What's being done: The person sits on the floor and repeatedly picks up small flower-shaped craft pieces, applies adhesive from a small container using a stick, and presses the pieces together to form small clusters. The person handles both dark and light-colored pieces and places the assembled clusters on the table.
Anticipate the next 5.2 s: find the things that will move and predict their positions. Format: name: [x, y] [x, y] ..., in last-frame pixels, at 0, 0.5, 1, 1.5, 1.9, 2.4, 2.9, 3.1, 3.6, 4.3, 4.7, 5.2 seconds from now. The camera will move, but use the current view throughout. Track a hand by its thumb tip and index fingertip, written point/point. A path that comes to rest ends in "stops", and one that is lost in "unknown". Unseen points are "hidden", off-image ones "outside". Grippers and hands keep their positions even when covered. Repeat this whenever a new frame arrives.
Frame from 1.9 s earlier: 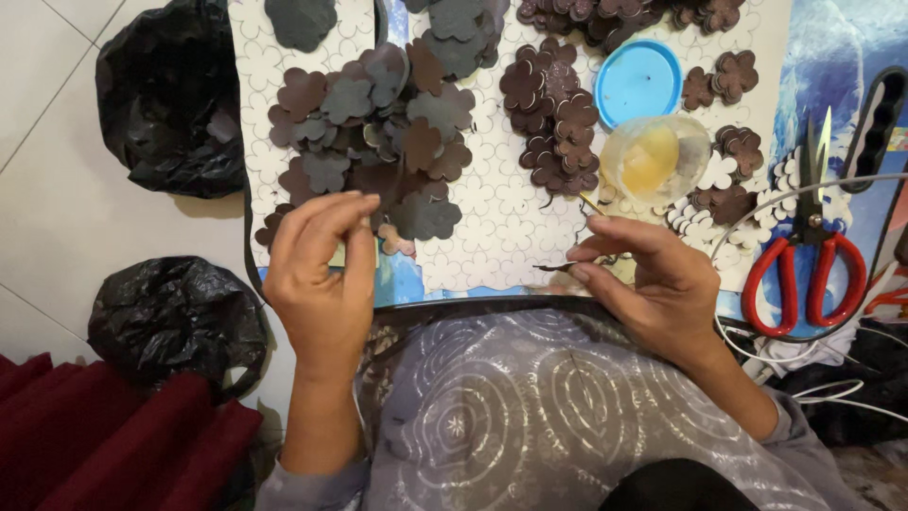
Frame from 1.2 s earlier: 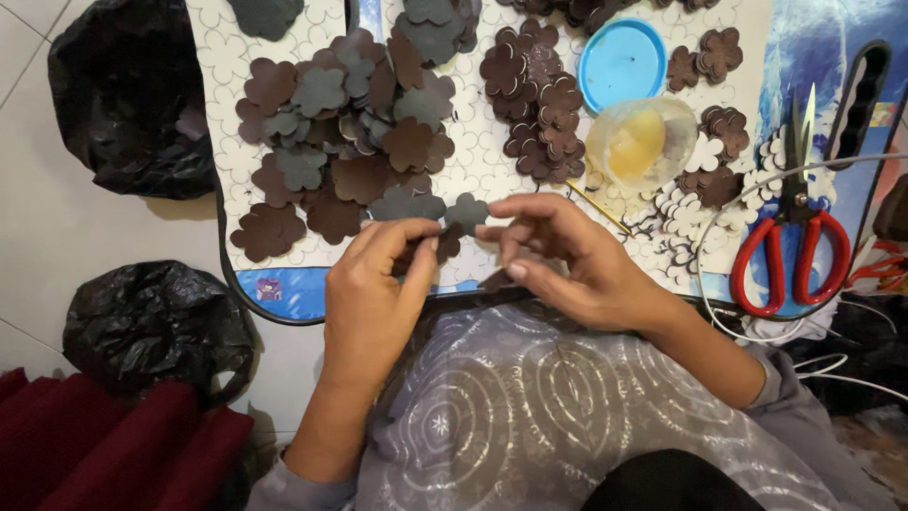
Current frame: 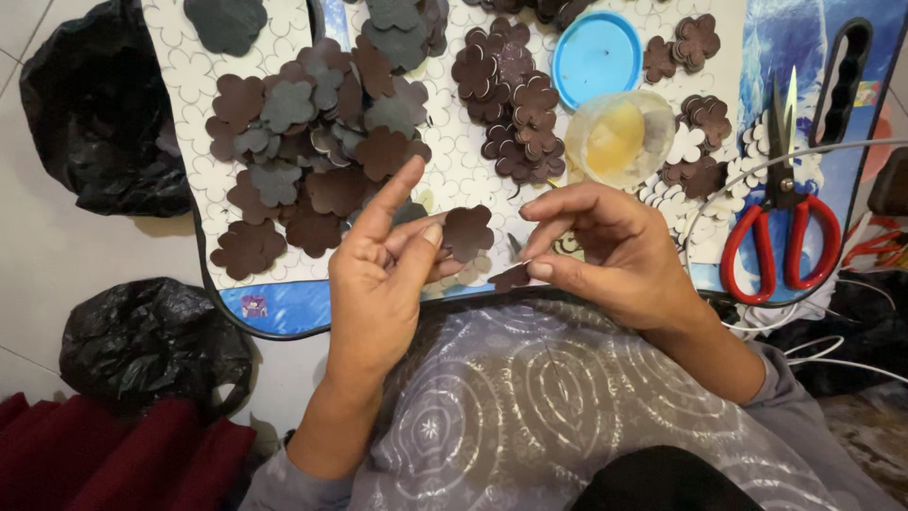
small brown and white flower piece: [512, 275] [531, 271] [576, 260] [578, 253] [573, 253] [569, 250] [559, 250] [560, 251] [555, 249] [548, 253] [559, 266] [543, 278]
brown flower cutout: [467, 233] [397, 210] hidden hidden hidden hidden hidden hidden hidden hidden hidden hidden
brown flower cutout: hidden hidden hidden hidden hidden hidden hidden hidden hidden [226, 195] [523, 241] [526, 272]
left hand: [435, 232]/[417, 165] [392, 200]/[375, 149] [394, 108]/[365, 46] [390, 196]/[382, 168] [413, 160]/[388, 113] [403, 179]/[396, 159] [364, 104]/[322, 56] [395, 90]/[386, 54] [210, 131]/[189, 115] [266, 181]/[250, 168] [501, 233]/[520, 200] [516, 260]/[532, 216]
right hand: [541, 268]/[533, 211] [561, 260]/[563, 205] [608, 247]/[621, 197] [608, 241]/[621, 191] [604, 244]/[615, 199] [598, 240]/[608, 197] [590, 245]/[596, 200] [590, 244]/[595, 200] [584, 241]/[587, 199] [579, 245]/[581, 197] [594, 256]/[599, 194] [574, 269]/[577, 204]

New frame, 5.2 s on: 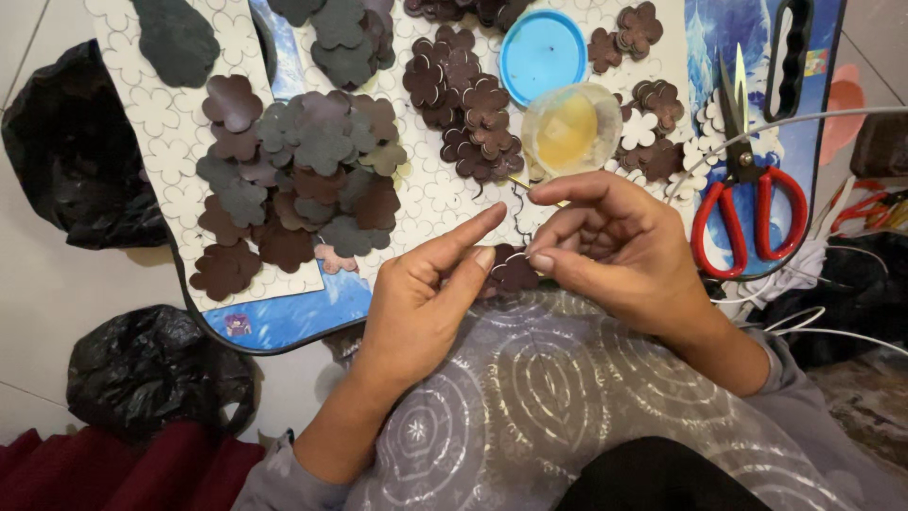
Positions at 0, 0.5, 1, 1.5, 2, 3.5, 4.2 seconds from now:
blue round lid: [543, 58] [543, 58] [543, 58] [543, 58] [543, 58] [543, 58] [625, 19]
left hand: [489, 255]/[502, 210] [463, 248]/[468, 193] [490, 273]/[441, 181] [491, 272]/[445, 179] [499, 269]/[456, 178] [125, 110]/[34, 40] outside
right hand: [546, 258]/[542, 194] [531, 262]/[526, 197] [535, 253]/[533, 189] [524, 268]/[522, 197] [518, 287]/[521, 195] [514, 19]/outside [667, 16]/outside

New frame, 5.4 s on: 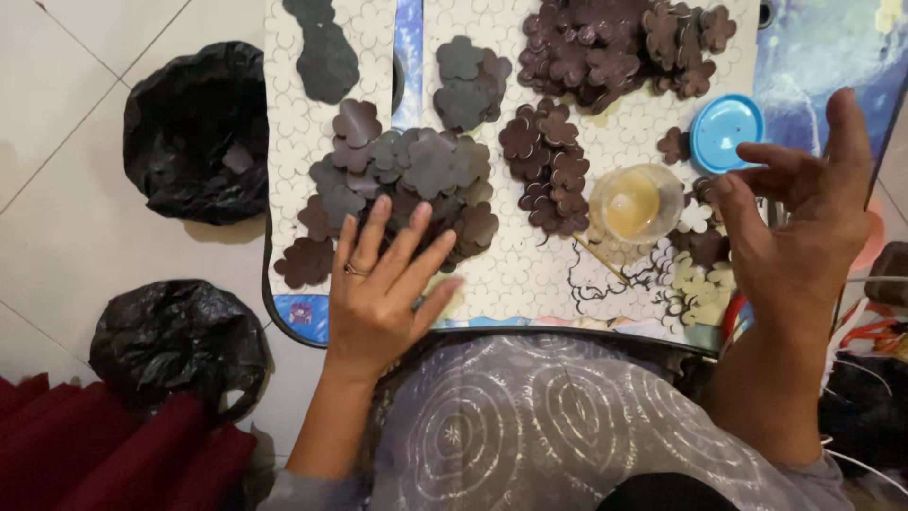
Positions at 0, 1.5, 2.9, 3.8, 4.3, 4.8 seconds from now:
small flower piece with white backing: [694, 216] [704, 211] [565, 255] [572, 267] [567, 273] [592, 296]
left hand: [456, 275]/[448, 237] [464, 234]/[432, 224] [569, 261]/[576, 240] [589, 264]/[592, 211] [587, 264]/[586, 216] [590, 284]/[597, 234]
right hand: [725, 189]/[831, 124] [706, 222]/[787, 162] [612, 248]/[644, 204] [644, 293]/[622, 261] [639, 292]/[619, 270] [652, 281]/[680, 245]

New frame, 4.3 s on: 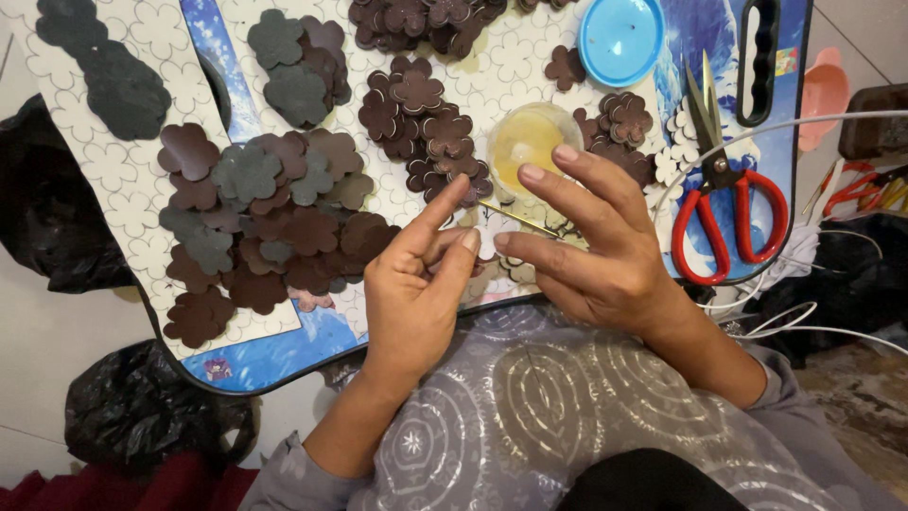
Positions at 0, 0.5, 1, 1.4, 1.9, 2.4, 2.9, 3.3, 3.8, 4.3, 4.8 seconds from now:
small flower piece with white backing: [484, 238] [509, 261] [482, 291] [470, 278] [500, 280] [502, 273] [503, 279] [499, 280] [492, 274] [499, 277] [501, 277]
brown flower cutout: hidden hidden hidden hidden [408, 270] [488, 272] [498, 278] [495, 279] [490, 273] [495, 275] [498, 276]
left hand: [473, 238]/[461, 182] [485, 257]/[483, 197] [468, 292]/[482, 232] [304, 245]/[258, 222] [401, 275]/[402, 235] [438, 259]/[485, 227] [452, 261]/[489, 230] [456, 263]/[478, 222] [490, 283]/[473, 219] [492, 280]/[478, 217] [492, 280]/[482, 220]
right hand: [539, 251]/[503, 238] [550, 236]/[554, 195] [509, 288]/[503, 221] [500, 279]/[496, 214] [527, 275]/[536, 194] [535, 272]/[536, 189] [526, 276]/[526, 197] [524, 274]/[521, 201] [521, 276]/[519, 202] [529, 277]/[531, 202] [521, 277]/[521, 204]

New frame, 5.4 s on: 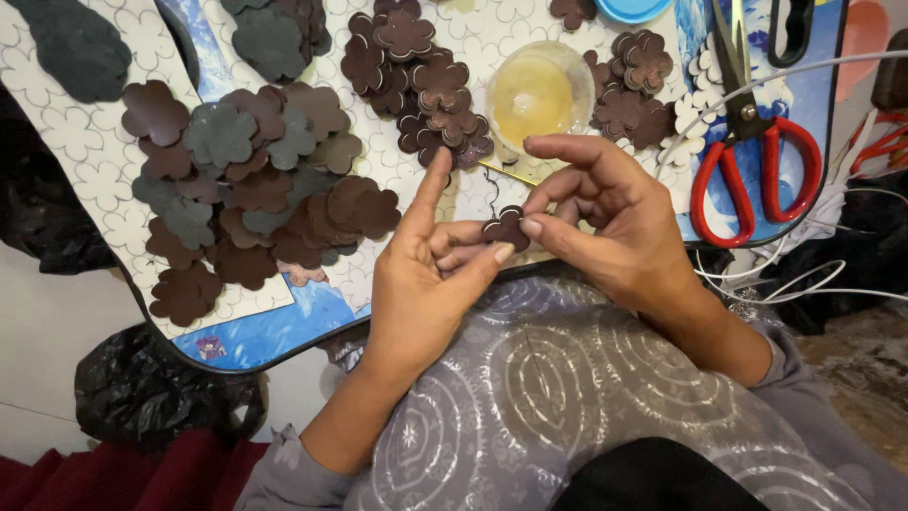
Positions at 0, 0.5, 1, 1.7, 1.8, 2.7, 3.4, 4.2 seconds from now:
small flower piece with white backing: [506, 230] [504, 232] [506, 232] [431, 140] [440, 77] hidden hidden hidden
brown flower cutout: [504, 229] [501, 231] [503, 231] [429, 140] [438, 77] hidden hidden hidden
bunch of dark gray flower cutouts: [79, 50] [79, 50] [79, 50] [79, 50] [79, 50] [53, 10] [32, 15] hidden
left hand: [502, 256]/[437, 156] [496, 247]/[438, 158] [480, 236]/[440, 159] [438, 153]/[388, 89] [434, 104]/[363, 13] outside outside [341, 227]/[270, 221]
right hand: [531, 229]/[534, 147] [527, 232]/[529, 150] [529, 230]/[532, 146] [572, 213]/[597, 128] [581, 206]/[608, 124] [601, 147]/[642, 76] [598, 139]/[649, 68] [602, 133]/[646, 79]

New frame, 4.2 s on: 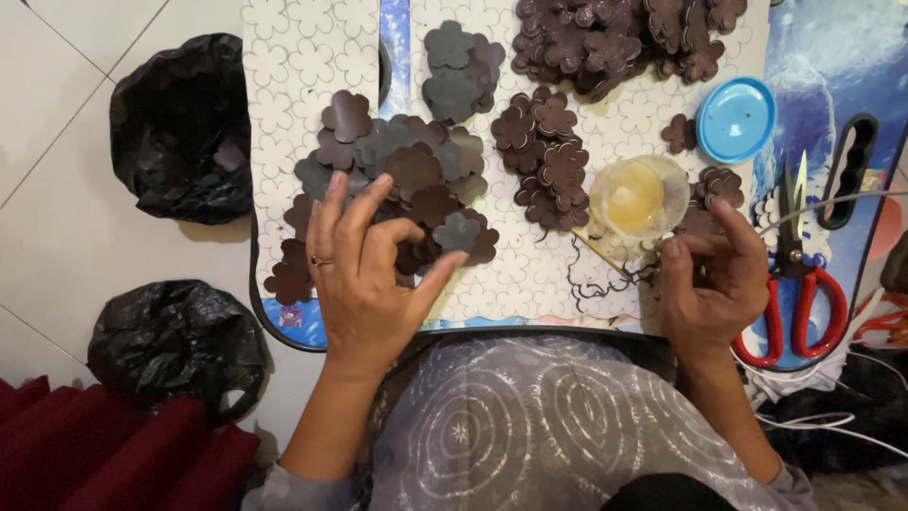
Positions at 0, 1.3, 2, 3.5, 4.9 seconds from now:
brown flower cutout: hidden hidden [380, 221] [453, 228] [526, 279]
left hand: [458, 254]/[410, 234] [423, 196]/[404, 187] [382, 234]/[359, 227] [397, 224]/[421, 178] [528, 284]/[528, 250]
right hand: [672, 242]/[719, 213] [669, 241]/[716, 212] [670, 239]/[716, 210] [703, 249]/[740, 220] [714, 252]/[768, 228]

